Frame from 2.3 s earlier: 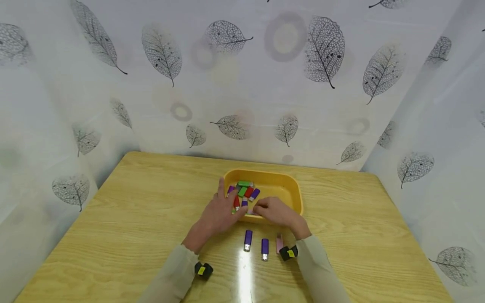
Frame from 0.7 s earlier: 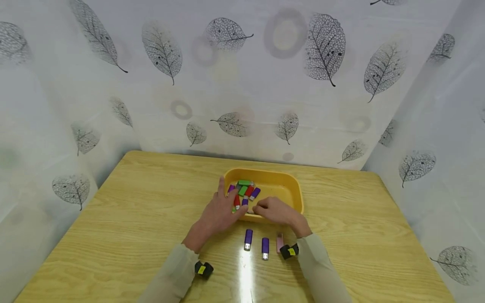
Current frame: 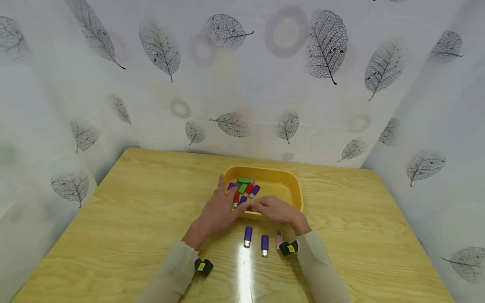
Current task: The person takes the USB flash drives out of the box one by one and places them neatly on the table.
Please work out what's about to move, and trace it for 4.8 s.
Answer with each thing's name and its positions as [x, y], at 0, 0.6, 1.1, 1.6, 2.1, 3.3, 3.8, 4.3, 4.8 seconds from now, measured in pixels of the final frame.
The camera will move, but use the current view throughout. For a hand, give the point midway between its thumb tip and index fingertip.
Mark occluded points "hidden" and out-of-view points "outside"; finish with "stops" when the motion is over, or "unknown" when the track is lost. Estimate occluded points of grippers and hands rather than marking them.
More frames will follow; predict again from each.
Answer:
pink USB flash drive: hidden hidden [271, 200] [279, 193] [274, 188] hidden hidden [308, 201] hidden
right hand: [248, 207] [254, 209] [263, 206] [274, 193] [274, 187] [274, 200] [305, 191] [310, 206] [305, 219]

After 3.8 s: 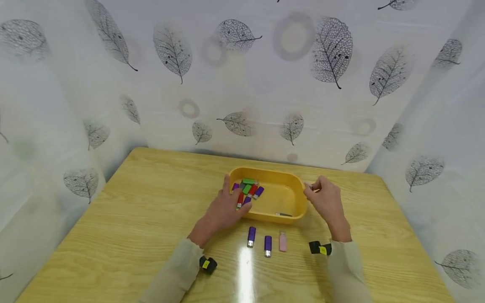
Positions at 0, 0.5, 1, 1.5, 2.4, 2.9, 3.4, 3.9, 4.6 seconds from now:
pink USB flash drive: hidden [311, 201] hidden hidden hidden hidden [310, 220] stops
left hand: [245, 197] [245, 196] [245, 196] [245, 197] [245, 196] [245, 195] [244, 193] [235, 186] [235, 186]
right hand: [308, 191] [313, 205] [307, 218] [304, 221] [307, 227] [308, 227] [307, 209] [278, 203] [278, 202]

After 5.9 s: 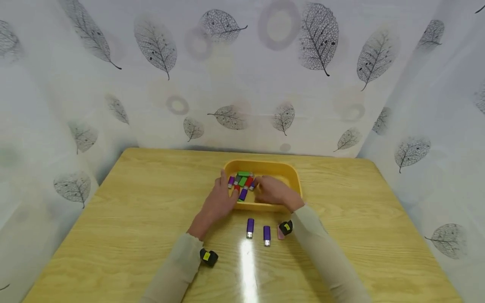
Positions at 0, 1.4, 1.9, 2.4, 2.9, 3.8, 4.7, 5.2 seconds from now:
purple USB flash drive: [253, 184] [252, 185] [254, 185] [255, 187] [251, 198] [238, 226] stops
right hand: [252, 192] [250, 187] [251, 188] [250, 192] [247, 204] [236, 232] [234, 230] [233, 230]

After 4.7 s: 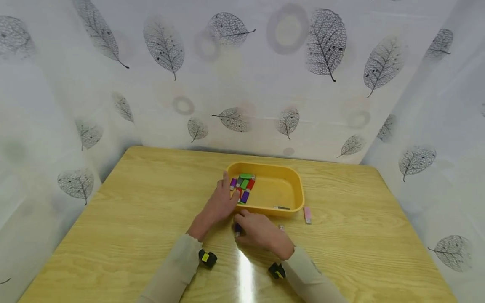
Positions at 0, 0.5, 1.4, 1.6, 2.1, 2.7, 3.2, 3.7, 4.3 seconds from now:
right hand: [235, 233] [235, 232] [238, 230] [240, 223] [251, 211] [253, 212] [253, 214] [253, 213] [251, 210]

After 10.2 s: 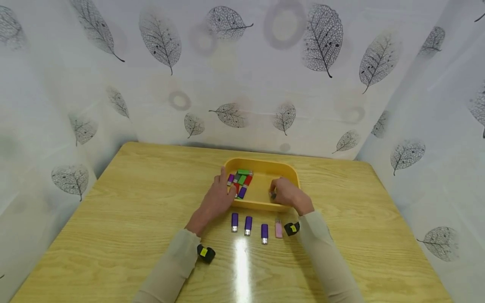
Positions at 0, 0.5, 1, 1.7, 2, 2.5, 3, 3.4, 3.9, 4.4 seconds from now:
dark gray USB flash drive: [274, 196] [274, 195] [274, 196] [271, 192] [273, 190] [282, 190] [287, 201] [286, 202] [297, 200] [306, 201]
right hand: [271, 196] [272, 196] [272, 196] [268, 195] [269, 193] [280, 192] [286, 204] [286, 207] [296, 201] [303, 203]

